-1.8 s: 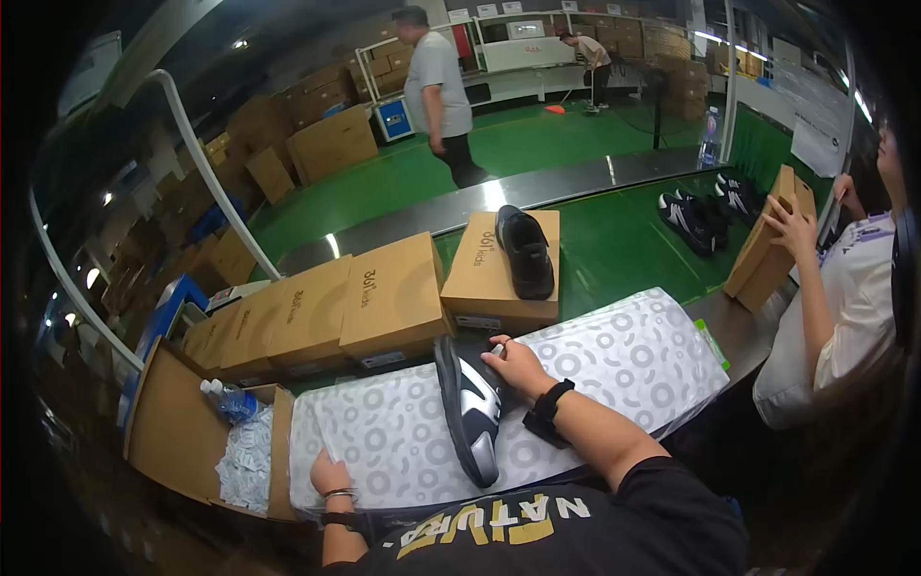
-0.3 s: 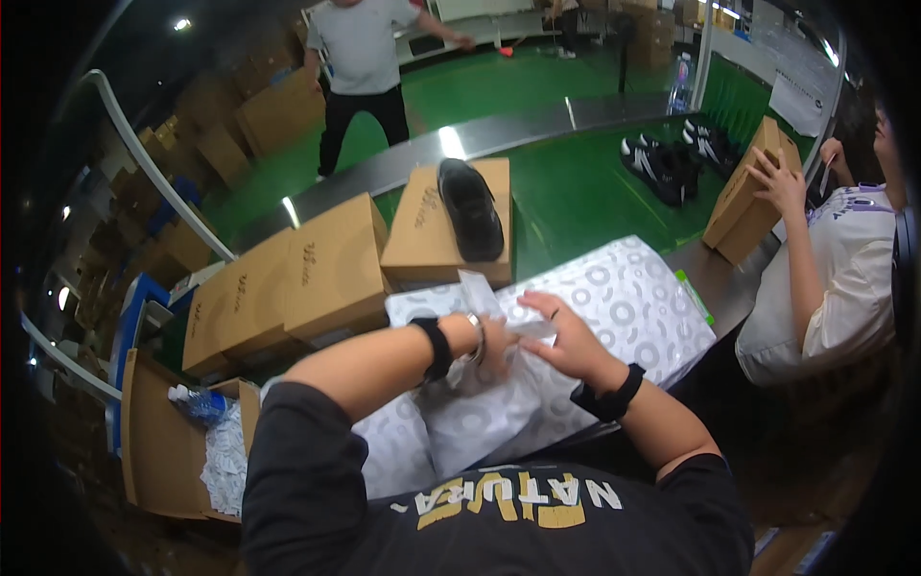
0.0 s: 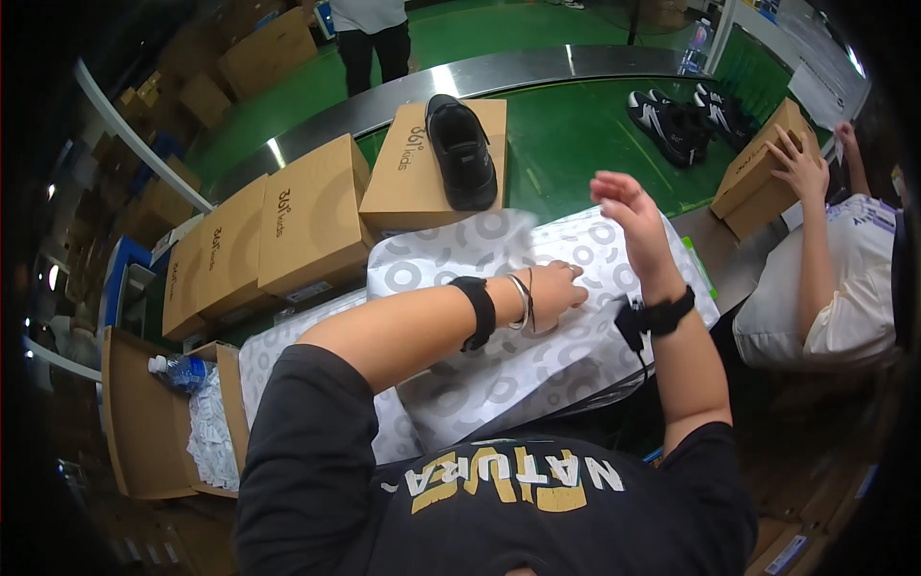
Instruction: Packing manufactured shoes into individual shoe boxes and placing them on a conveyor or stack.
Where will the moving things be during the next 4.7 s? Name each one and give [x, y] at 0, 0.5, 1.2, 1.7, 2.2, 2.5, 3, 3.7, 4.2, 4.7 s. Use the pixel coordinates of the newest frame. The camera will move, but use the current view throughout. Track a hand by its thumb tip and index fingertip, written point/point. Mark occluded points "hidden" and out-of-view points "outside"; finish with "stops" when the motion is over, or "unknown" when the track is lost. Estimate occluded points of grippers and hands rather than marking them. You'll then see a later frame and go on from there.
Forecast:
black and silver sneaker: [460, 151] [485, 142] [611, 242] [566, 287] [545, 318] [545, 318] [545, 318] hidden hidden hidden
patterned white wrapping sheet: [482, 324] [483, 340] [503, 356] [490, 348] [487, 336] [492, 331] [542, 323] [517, 321] [527, 299] [527, 299]
brown 361 kids shoe box: [429, 170] [429, 170] [429, 170] [429, 170] [429, 170] [429, 170] [429, 170] [429, 170] [434, 165] [456, 154]
left hand: [543, 319]/[563, 306] [567, 327]/[572, 325] [600, 336]/[604, 324] [483, 373]/[486, 311] [483, 362]/[478, 311] [482, 353]/[473, 305] [512, 237]/[505, 226] [422, 281]/[408, 241] [392, 203]/[367, 203] [409, 192]/[420, 199]
right hand: [601, 208]/[595, 178] [499, 141]/[495, 119] [666, 223]/[638, 202] [579, 380]/[575, 369] [691, 292]/[690, 301] [687, 291]/[685, 291] [564, 369]/[566, 364] [555, 217]/[534, 199] [520, 200]/[515, 168] [529, 212]/[519, 160]

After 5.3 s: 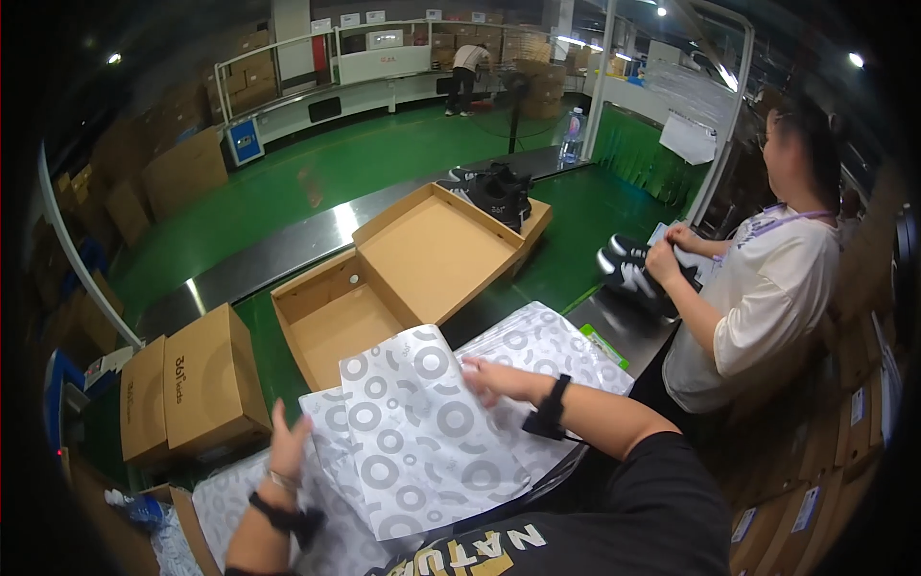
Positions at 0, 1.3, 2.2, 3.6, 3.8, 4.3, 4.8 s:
brown 361 kids shoe box: [345, 317] [327, 327] [318, 349] [347, 334] [302, 332] [238, 340] [238, 340]
brown 361 kids shoe box: [525, 223] [525, 223] [525, 223] [525, 223] [525, 223] [446, 246] [316, 362]
black and silver sneaker: [486, 199] [486, 199] [486, 199] [486, 199] [486, 199] [486, 199] [342, 296]
black and silver sneaker: [507, 181] [507, 181] [507, 181] [507, 181] [507, 181] [507, 181] [366, 256]
left hand: [307, 420]/[286, 402] [271, 414]/[277, 403] [145, 567]/[147, 568] [276, 371]/[270, 376] [240, 375]/[240, 380] [246, 400]/[245, 397] [324, 285]/[304, 257]
right hand: [459, 371]/[458, 363] [368, 364]/[363, 354] [394, 396]/[377, 370] [396, 320]/[416, 295] [361, 362]/[371, 334] [478, 257]/[507, 257] [390, 283]/[395, 249]

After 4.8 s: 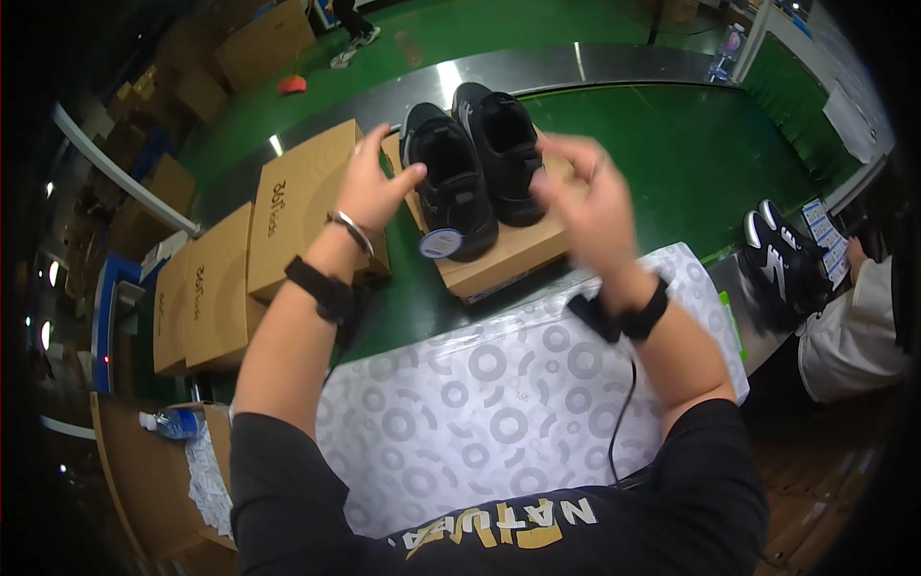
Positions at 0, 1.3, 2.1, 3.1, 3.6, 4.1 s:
black and silver sneaker: [448, 180] [284, 519] [456, 410] [453, 406] stops
black and silver sneaker: [502, 151] [412, 212] stops
left hand: [423, 170]/[397, 127] [305, 472]/[318, 431] [301, 476]/[271, 470] [282, 494]/[278, 492] [273, 500]/[273, 497] [276, 497]/[270, 493]
right hand: [527, 192]/[542, 138] [267, 420]/[281, 336] [446, 319]/[456, 298] [449, 317]/[464, 304] stops

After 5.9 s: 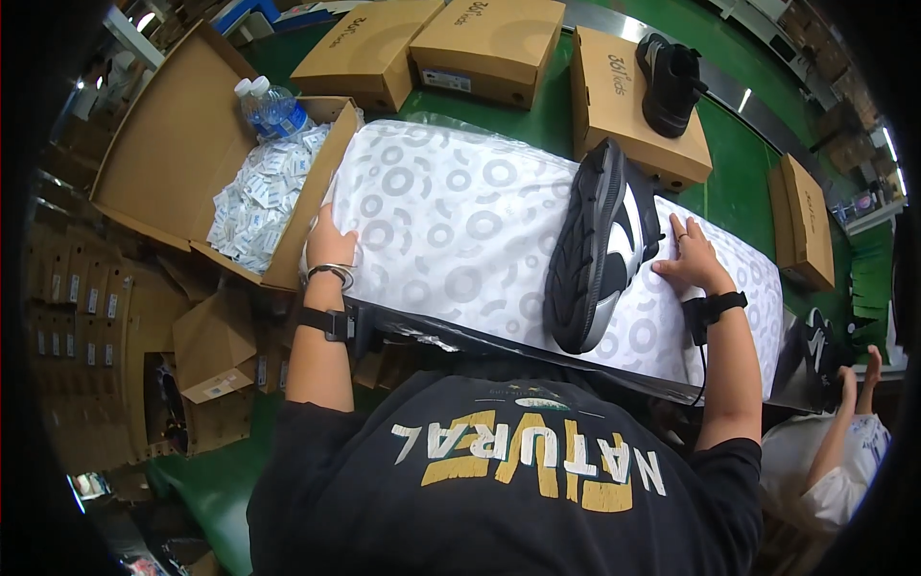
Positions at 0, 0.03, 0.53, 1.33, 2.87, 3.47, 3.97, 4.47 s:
small white paper scrap: hidden hidden hidden hidden hidden [231, 321] [267, 290] hidden
left hand: [351, 231]/[330, 202] [351, 232]/[330, 203] [346, 235]/[331, 215] [436, 144]/[439, 124] [373, 68]/[383, 79] [208, 328]/[219, 324] [278, 309]/[279, 311] [262, 314]/[263, 311]
right hand: [655, 270]/[676, 215] [655, 271]/[676, 215] [655, 272]/[677, 216] [652, 275]/[675, 216] [657, 275]/[677, 215] [686, 259]/[696, 215] [696, 262]/[698, 225] [702, 262]/[704, 225]

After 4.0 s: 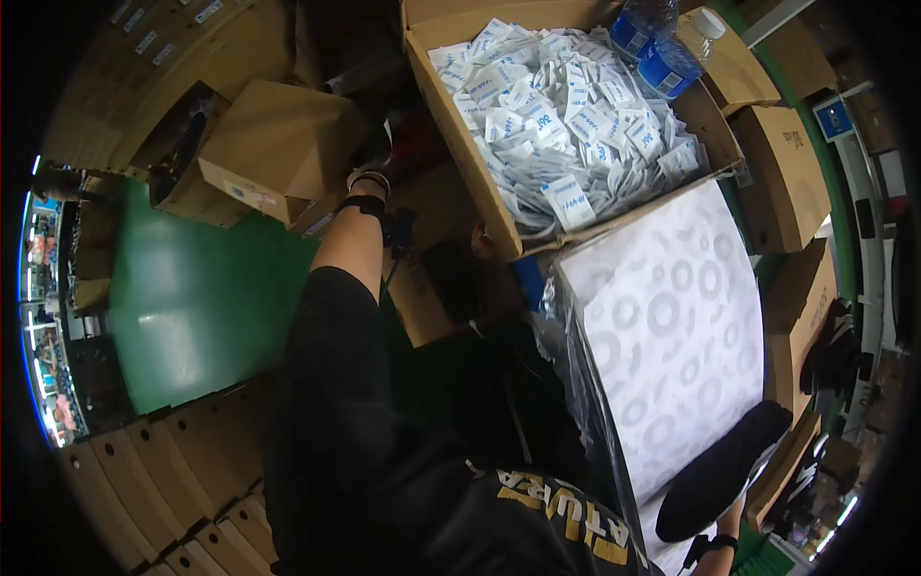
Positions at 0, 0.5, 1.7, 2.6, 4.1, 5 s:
black and silver sneaker: [722, 469] [722, 469] [722, 469] hidden [732, 474] [747, 469]
patterned white wrapping sheet: [676, 360] [676, 360] [676, 360] [724, 475] [668, 340] [753, 311]
left hand: [380, 173]/[377, 172] [372, 178]/[375, 173] [627, 182]/[631, 158] [671, 526]/[690, 527] [747, 367]/[754, 354] [768, 340]/[770, 327]
right hand: [719, 488]/[741, 467] [722, 493]/[744, 473] [667, 542]/[688, 541] [731, 479]/[752, 467] [693, 521]/[740, 498] [731, 423]/[751, 415]

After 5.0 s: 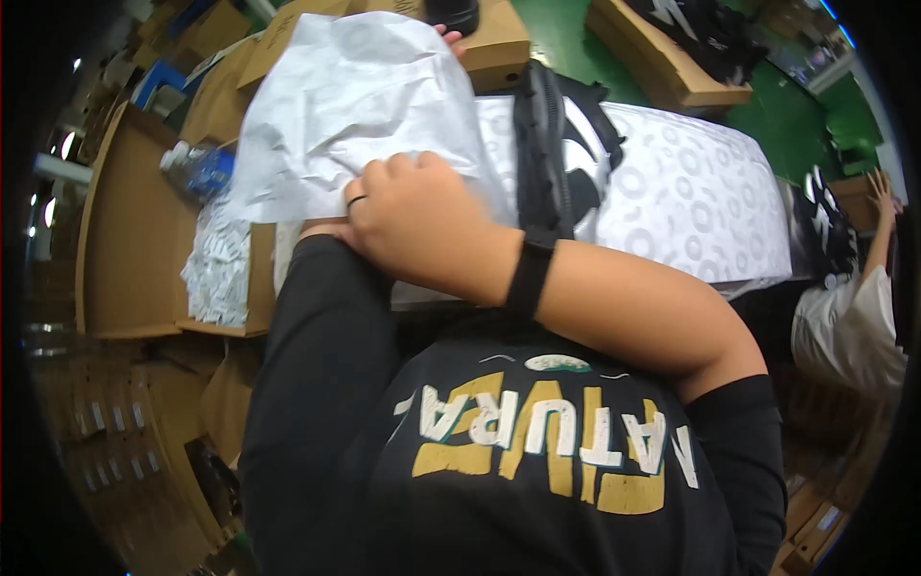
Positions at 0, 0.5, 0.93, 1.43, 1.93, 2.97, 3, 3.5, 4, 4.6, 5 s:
brown 361 kids shoe box: [482, 43] [482, 43] [482, 43] [482, 43] [446, 28] [584, 22] [575, 20] [569, 27] stops
black and silver sneaker: [453, 14] [453, 14] [453, 14] [453, 14] [453, 14] [453, 14] [453, 14] [677, 5] [650, 180] stops
patterned white wrapping sheet: [374, 130] [404, 121] [565, 194] [570, 176] [574, 183] [606, 172] [605, 174] [614, 184] [597, 179] [565, 171] [565, 164]
left hand: [458, 82]/[456, 74] [543, 57]/[539, 52] [583, 78]/[569, 74] [536, 20]/[526, 4] [386, 51]/[373, 55] [596, 208]/[609, 165] [598, 208]/[609, 166] [598, 214]/[613, 176] [588, 175]/[618, 129] [590, 185]/[608, 144] [594, 176]/[612, 135]
right hand: [352, 229]/[365, 196] [573, 226]/[566, 232] [690, 275]/[683, 275] [645, 221]/[649, 160] [644, 229]/[651, 164] [659, 115]/[655, 80] [657, 82]/[664, 52] [716, 6]/[715, 4] [716, 222]/[716, 208] [753, 230]/[754, 224] [761, 221]/[759, 218]

